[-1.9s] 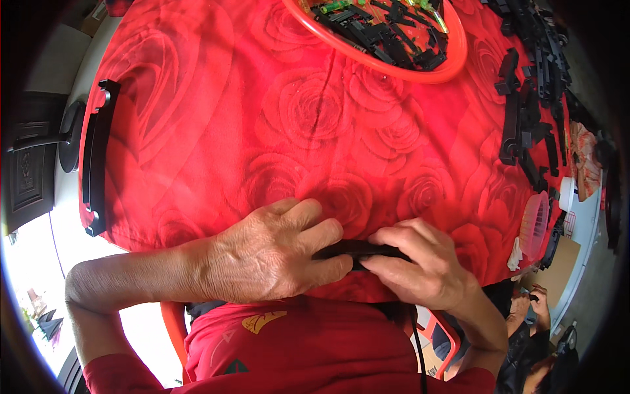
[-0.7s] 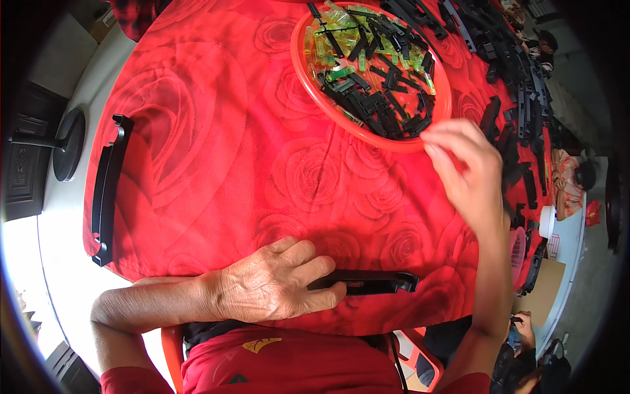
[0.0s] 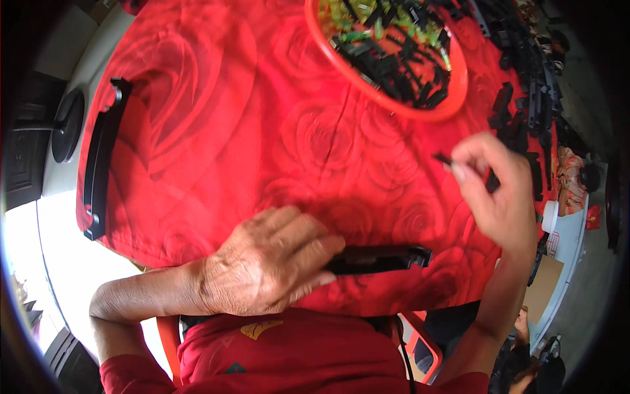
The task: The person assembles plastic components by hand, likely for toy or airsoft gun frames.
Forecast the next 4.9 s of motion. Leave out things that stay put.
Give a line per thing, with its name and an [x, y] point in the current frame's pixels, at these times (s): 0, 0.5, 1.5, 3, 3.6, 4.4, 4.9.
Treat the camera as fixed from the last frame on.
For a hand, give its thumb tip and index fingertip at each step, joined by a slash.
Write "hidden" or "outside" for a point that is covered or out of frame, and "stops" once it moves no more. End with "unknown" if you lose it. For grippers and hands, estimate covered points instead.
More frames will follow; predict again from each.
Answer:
long black plastic frame with green vial: [352, 260] [344, 260] [342, 270] [342, 276] [345, 276] [348, 277] [352, 264]
small flat black plastic clip: [445, 160] [364, 273] [396, 221] stops
left hand: [327, 282]/[337, 240] [312, 276]/[332, 245] [300, 280]/[317, 259] [304, 285]/[328, 269] [308, 282]/[336, 266] [313, 287]/[332, 279] [315, 278]/[338, 248]
right hand: [460, 172]/[462, 163] [382, 268]/[381, 259] [442, 248]/[440, 225] [359, 282]/[373, 256] [363, 277]/[361, 271] [382, 289]/[398, 278] [381, 273]/[396, 254]

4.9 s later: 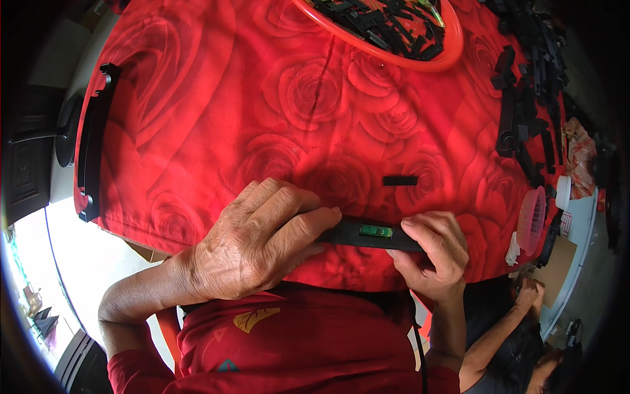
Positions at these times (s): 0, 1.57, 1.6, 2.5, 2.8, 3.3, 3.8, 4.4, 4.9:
long black plastic frame with green vial: [354, 232] [353, 248] [356, 242] [357, 227] [358, 231] [376, 247] [403, 265] [410, 269] [407, 271]
small flat black plastic clip: [400, 180] [400, 180] [400, 180] [383, 232] [380, 244] [401, 272] [424, 312] [436, 314] [429, 314]
left hand: [314, 250]/[334, 211] [288, 258]/[297, 217] [290, 257]/[299, 215] [315, 259]/[339, 214] [330, 255]/[339, 216] [345, 260]/[363, 237] [365, 273]/[384, 249] [376, 275]/[396, 253] [376, 274]/[389, 251]
right hand: [390, 244]/[404, 219] [409, 234]/[428, 239] [418, 224]/[436, 228] [402, 235]/[407, 230] [398, 243]/[402, 236] [411, 267]/[421, 265] [438, 288]/[447, 292] [451, 293]/[465, 290] [449, 285]/[470, 283]

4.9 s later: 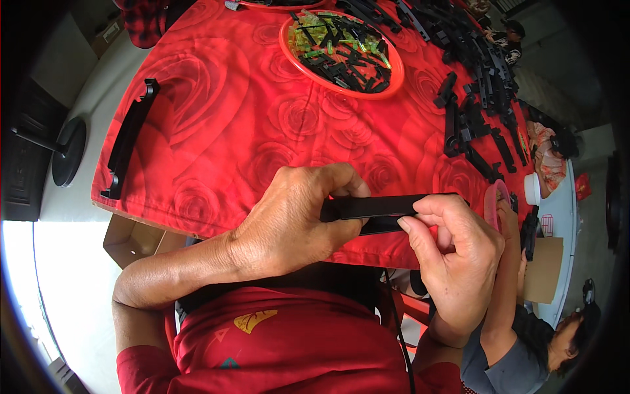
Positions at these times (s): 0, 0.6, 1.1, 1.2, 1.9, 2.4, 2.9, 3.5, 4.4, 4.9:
long black plastic frame with green vial: [374, 212] [361, 210] [356, 212] [358, 217] [356, 214] [356, 218] [354, 220] stops
small flat black plastic clip: [394, 221] [377, 219] [373, 222] [376, 224] [373, 221] [374, 225] [370, 227] [370, 225] hidden hidden
left hand: [352, 221]/[358, 202] [343, 220]/[350, 202] [339, 224]/[345, 204] [340, 227]/[349, 205] [340, 224]/[346, 202] [340, 229]/[348, 207] [338, 230]/[345, 208] [339, 229]/[346, 208] [337, 230]/[347, 211] [334, 232]/[344, 209]
right hand: [410, 221]/[422, 208] [396, 221]/[410, 207] [393, 222]/[406, 208] [395, 225]/[410, 210] [392, 220]/[406, 200] [394, 224]/[409, 202] [393, 222]/[406, 204] [391, 225]/[402, 199] [381, 227]/[393, 204] [382, 222]/[392, 198]

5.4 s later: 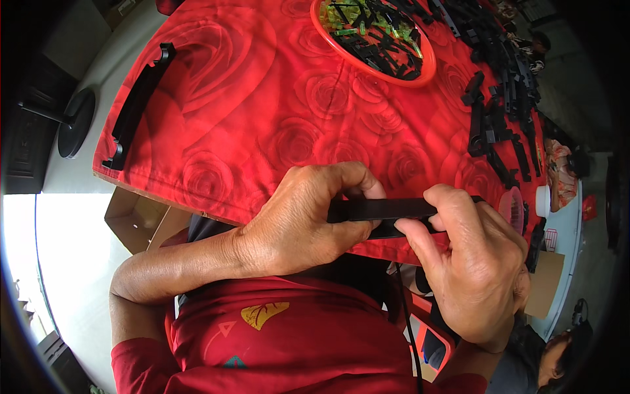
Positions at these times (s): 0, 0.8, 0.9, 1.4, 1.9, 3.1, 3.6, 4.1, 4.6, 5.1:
long black plastic frame with green vial: [380, 213] [386, 219] [384, 220] [386, 221] [384, 222] [378, 221] [384, 201] [384, 201] [382, 199] [380, 204]
small flat black plastic clip: hidden hidden hidden hidden hidden hidden [419, 207] [414, 206] [402, 209] hidden
left hand: [364, 226]/[375, 206] [371, 237]/[382, 210] [370, 237]/[381, 210] [370, 237]/[378, 214] [364, 235]/[377, 215] [360, 235]/[372, 220] [363, 215]/[370, 195] [363, 215]/[370, 194] [364, 212]/[371, 193] [371, 218]/[377, 187]
right hand: [406, 226]/[429, 196] [412, 231]/[403, 208] [409, 232]/[399, 209] [403, 232]/[400, 215] [409, 235]/[393, 215] [404, 234]/[393, 214] [428, 213]/[440, 195] [419, 214]/[429, 195] [410, 213]/[422, 204] [413, 203]/[420, 197]

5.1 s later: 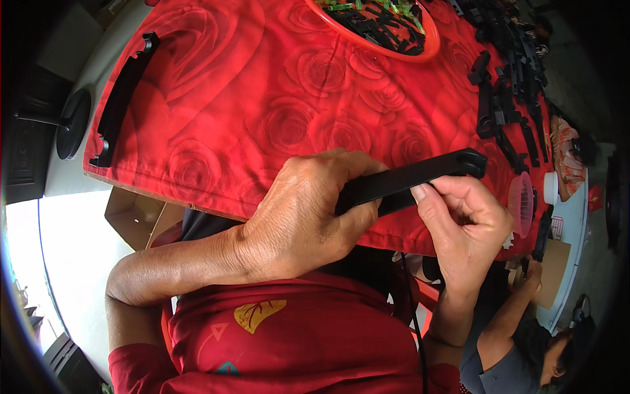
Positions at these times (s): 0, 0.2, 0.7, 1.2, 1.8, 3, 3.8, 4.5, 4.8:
long black plastic frame with green vial: [382, 188] [379, 186] [378, 188] [376, 186] [370, 189] [365, 176] [367, 181] stops
left hand: [372, 204]/[378, 170] [365, 200]/[374, 171] [363, 201]/[371, 176] [357, 203]/[366, 181] [355, 202]/[360, 184] [348, 242]/[363, 192] [339, 229]/[353, 190] [337, 231]/[345, 198] [338, 231]/[350, 199]
right hand: [418, 186]/[427, 180] [414, 180]/[422, 174] [409, 184]/[412, 178] [408, 177]/[406, 175] [402, 180]/[398, 178] [388, 172]/[383, 172] [389, 172]/[387, 169] [385, 189]/[389, 171] [389, 182]/[391, 165]

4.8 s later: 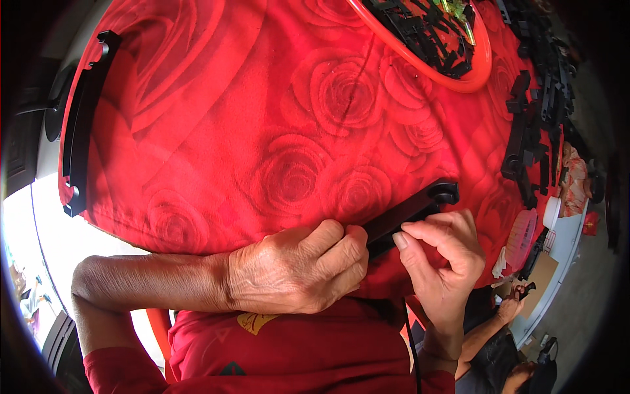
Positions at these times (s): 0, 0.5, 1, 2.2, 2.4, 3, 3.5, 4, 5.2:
left hand: [336, 276]/[355, 251] [338, 267]/[367, 245] [338, 264]/[369, 243] [336, 266]/[372, 239] [338, 265]/[372, 238] [338, 269]/[380, 234] [335, 270]/[377, 232] [323, 271]/[376, 248] [325, 268]/[379, 252]
right hand: [400, 236]/[408, 225] [400, 230]/[407, 222] [403, 232]/[408, 224] [415, 230]/[422, 206] [417, 226]/[422, 201] [419, 230]/[419, 201] [450, 213]/[455, 189] [412, 237]/[418, 228] [409, 243]/[413, 233]

